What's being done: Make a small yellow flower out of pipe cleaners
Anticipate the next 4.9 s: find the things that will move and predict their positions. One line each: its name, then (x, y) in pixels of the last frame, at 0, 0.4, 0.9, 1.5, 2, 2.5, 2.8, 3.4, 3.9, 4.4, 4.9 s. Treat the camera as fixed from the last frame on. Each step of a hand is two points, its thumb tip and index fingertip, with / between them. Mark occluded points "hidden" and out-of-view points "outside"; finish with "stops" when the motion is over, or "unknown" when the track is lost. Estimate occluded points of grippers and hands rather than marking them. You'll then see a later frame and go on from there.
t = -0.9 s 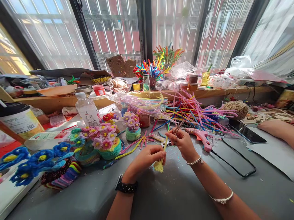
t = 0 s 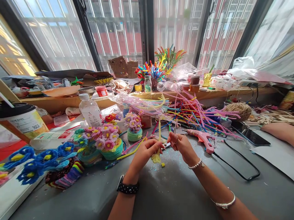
yellow pipe cleaner flower with stem: (159, 145) (155, 142) (151, 138) (155, 142) (153, 142) (152, 141) (153, 142) (152, 140) (155, 142) (153, 143) (153, 144)
small metal scissors: (175, 133) (162, 152) (163, 144) (160, 153) (158, 148) (157, 147) (158, 148) (157, 147) (158, 147) stops
left hand: (162, 143)/(164, 150) (156, 140)/(160, 146) (152, 137)/(155, 145) (156, 139)/(156, 149) (155, 140)/(153, 149) (153, 138)/(153, 146) (155, 139)/(155, 147) (153, 138)/(153, 144) (157, 140)/(157, 146) (155, 140)/(155, 147) (154, 138)/(155, 144)
right hand: (169, 134)/(167, 144) (157, 156)/(162, 166) (159, 148)/(161, 158) (157, 155)/(158, 162) (153, 152)/(161, 163) (152, 153)/(162, 161) (153, 151)/(161, 162) (151, 152)/(163, 160) (154, 151)/(161, 161) (155, 153)/(161, 163) (153, 153)/(164, 161)

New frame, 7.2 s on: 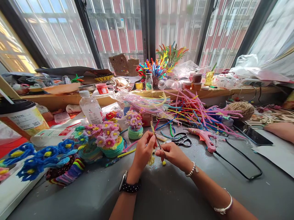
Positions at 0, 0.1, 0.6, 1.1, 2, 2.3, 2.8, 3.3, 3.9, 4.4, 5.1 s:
yellow pipe cleaner flower with stem: (153, 144) (152, 145) (152, 146) (152, 147) (154, 148) (153, 149) (154, 149) (154, 149) (156, 142) stops
left hand: (155, 136)/(155, 142) (156, 137)/(156, 144) (155, 138)/(154, 144) (156, 139)/(155, 145) (158, 141)/(156, 146) (158, 142)/(156, 147) (158, 141)/(155, 146) (157, 141)/(155, 146) (160, 138)/(157, 143) stops

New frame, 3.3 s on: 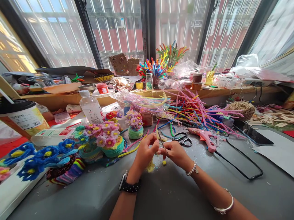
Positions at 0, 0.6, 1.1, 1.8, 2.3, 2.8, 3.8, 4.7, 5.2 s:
yellow pipe cleaner flower with stem: (155, 149) (156, 142) (155, 141) (156, 141) (154, 141) (155, 142) (154, 137) (154, 131) (150, 129)
small metal scissors: (163, 146) (163, 149) (162, 149) (162, 148) (163, 146) (162, 149) (173, 135) (170, 138) (166, 141)
left hand: (158, 141)/(156, 146) (160, 138)/(158, 143) (160, 137)/(156, 142) (160, 137)/(156, 142) (159, 136)/(156, 141) (160, 138)/(156, 142) (157, 137)/(160, 135) (156, 135)/(159, 136) (154, 134)/(154, 132)
right hand: (156, 149)/(166, 159) (159, 153)/(163, 162) (155, 153)/(165, 160) (158, 152)/(160, 161) (154, 151)/(167, 158) (157, 153)/(166, 159) (166, 134)/(166, 147) (161, 142)/(161, 149) (158, 145)/(159, 153)

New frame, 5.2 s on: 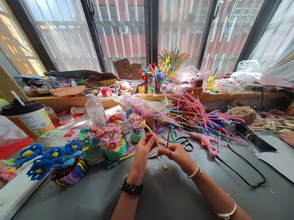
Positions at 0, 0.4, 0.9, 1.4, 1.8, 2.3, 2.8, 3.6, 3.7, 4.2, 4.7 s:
yellow pipe cleaner flower with stem: (152, 133) (152, 133) (152, 132) (153, 130) (163, 134) (155, 131) (151, 133) (152, 132) (152, 132) (150, 133) (149, 133)
small metal scissors: (168, 145) (167, 144) (166, 145) (162, 148) (164, 156) (168, 140) (164, 144) (164, 143) (165, 143) (165, 143) (163, 164)
left hand: (156, 137)/(155, 136) (157, 139)/(154, 136) (157, 138)/(156, 135) (159, 140)/(160, 139) (164, 146)/(164, 147) (159, 141)/(160, 139) (159, 140)/(158, 140) (156, 137)/(157, 136) (156, 138)/(156, 135) (153, 136)/(153, 135) (151, 136)/(150, 135)
right hand: (159, 149)/(160, 156) (158, 149)/(159, 157) (161, 145)/(158, 157) (157, 150)/(156, 163) (159, 161)/(160, 170) (163, 145)/(167, 152) (157, 150)/(166, 155) (159, 147)/(164, 154) (158, 148)/(165, 154) (163, 143)/(162, 154) (158, 171)/(165, 175)

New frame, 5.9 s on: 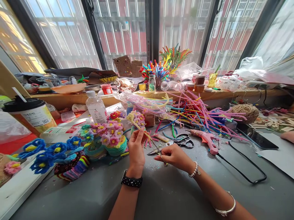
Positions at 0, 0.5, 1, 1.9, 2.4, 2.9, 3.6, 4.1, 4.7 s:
yellow pipe cleaner flower with stem: (139, 128) (141, 128) (146, 130) (146, 129) (147, 129) (144, 128) (148, 130) stops
small metal scissors: (160, 153) (162, 154) (160, 160) (162, 153) (158, 155) (159, 152) (160, 156) stops
left hand: (144, 131)/(142, 131) (144, 131)/(143, 131) (149, 132)/(148, 132) (149, 132)/(147, 131) (151, 133)/(150, 132) (148, 131)/(146, 131) (148, 132)/(148, 131) (149, 132)/(150, 132) (150, 133)/(151, 132)
right hand: (154, 159)/(169, 163) (157, 162)/(166, 164) (153, 166)/(164, 165) (158, 159)/(167, 162) (152, 164)/(165, 163) (155, 158)/(167, 160) (161, 162)/(162, 169) (154, 163)/(165, 165) (158, 162)/(164, 165)

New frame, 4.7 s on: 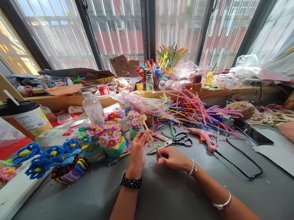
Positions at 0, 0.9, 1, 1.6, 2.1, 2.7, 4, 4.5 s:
small metal scissors: (159, 155) (161, 154) (161, 154) (163, 152) (162, 156) (163, 150) (163, 149) (167, 141)
left hand: (149, 133)/(150, 132) (151, 133)/(152, 133) (152, 133)/(153, 133) (147, 132)/(147, 131) (148, 132)/(148, 131) (145, 131)/(145, 131) (145, 131)/(144, 131) (149, 132)/(149, 129)
right hand: (157, 162)/(163, 165) (157, 161)/(166, 162) (156, 162)/(167, 161) (160, 158)/(168, 162) (157, 168)/(170, 162) (158, 160)/(171, 159) (158, 154)/(171, 157) (161, 141)/(167, 153)

